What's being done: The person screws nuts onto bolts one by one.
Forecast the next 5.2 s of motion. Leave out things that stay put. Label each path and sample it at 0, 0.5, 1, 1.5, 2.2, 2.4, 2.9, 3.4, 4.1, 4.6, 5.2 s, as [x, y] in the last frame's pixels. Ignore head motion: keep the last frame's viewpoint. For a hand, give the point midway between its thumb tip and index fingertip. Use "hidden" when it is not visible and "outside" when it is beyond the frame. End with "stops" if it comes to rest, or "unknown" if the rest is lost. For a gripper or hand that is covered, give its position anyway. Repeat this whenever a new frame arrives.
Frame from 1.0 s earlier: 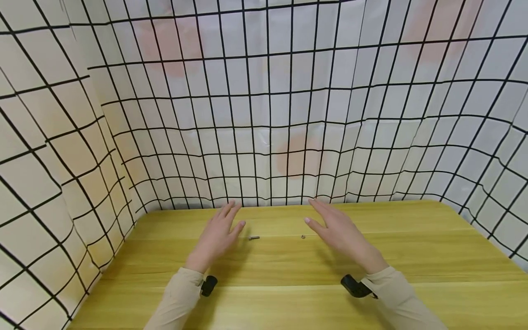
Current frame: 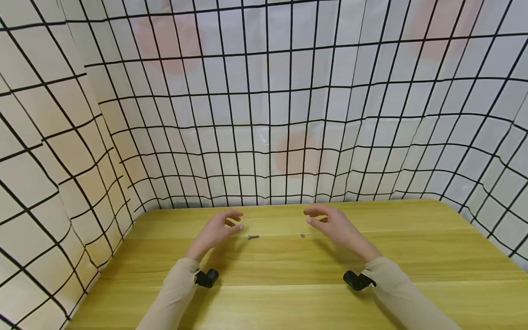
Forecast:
small metal bolt: [253, 237] [253, 237] [253, 237] [253, 237] [254, 237] [254, 237] [254, 237] [254, 237] [253, 234] [255, 232] [255, 225]
left hand: [254, 219] [253, 224] [255, 229] [258, 233] [261, 236] [261, 235] [261, 236] [261, 235] [261, 232] [262, 228] [263, 223]
right hand: [314, 214] [311, 219] [311, 223] [312, 227] [311, 233] stops

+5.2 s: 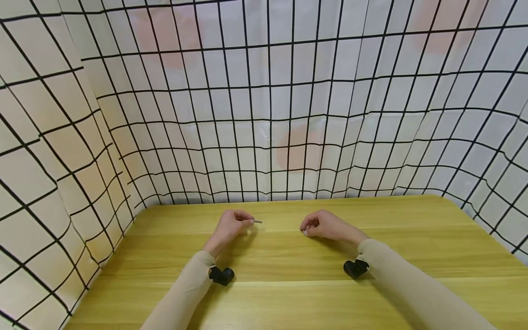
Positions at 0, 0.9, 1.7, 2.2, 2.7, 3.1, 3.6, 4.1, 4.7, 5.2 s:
small metal bolt: [257, 222] [261, 214] [259, 209] [259, 208] [259, 208] [260, 209] [259, 209] [258, 207] [258, 206] [257, 202]
small metal nut: [304, 230] [303, 230] [303, 229] [303, 225] [300, 221] [297, 216] [296, 213] [296, 207] [294, 204] [292, 201]
left hand: [264, 219] [269, 213] [266, 206] [266, 207] [266, 206] [267, 207] [266, 206] [265, 206] [265, 204] [263, 201]
right hand: [312, 230] [312, 230] [311, 229] [312, 225] [308, 221] [306, 216] [307, 213] [305, 206] [304, 203] [302, 201]

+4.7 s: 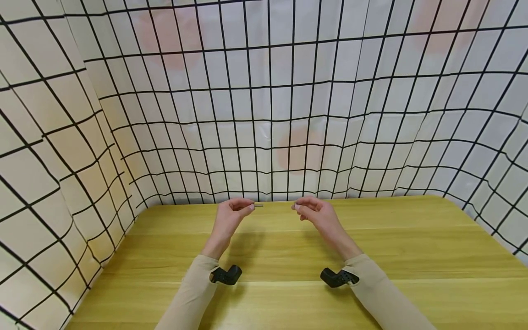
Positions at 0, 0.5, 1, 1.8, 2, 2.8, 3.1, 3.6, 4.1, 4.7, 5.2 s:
small metal bolt: [258, 206] [257, 203] [258, 200] [261, 198] [262, 199] [266, 201] [267, 201] [269, 201] [271, 202] stops
small metal nut: [295, 204] [293, 202] [291, 199] [287, 196] [286, 197] [280, 199] [279, 199] [277, 200] [277, 202] stops
left hand: [265, 204] [264, 201] [265, 200] [267, 198] [268, 198] [272, 199] [273, 200] [275, 200] stops
right hand: [304, 203] [302, 201] [302, 199] [295, 197] [294, 198] [290, 199] [289, 199] [288, 200] stops

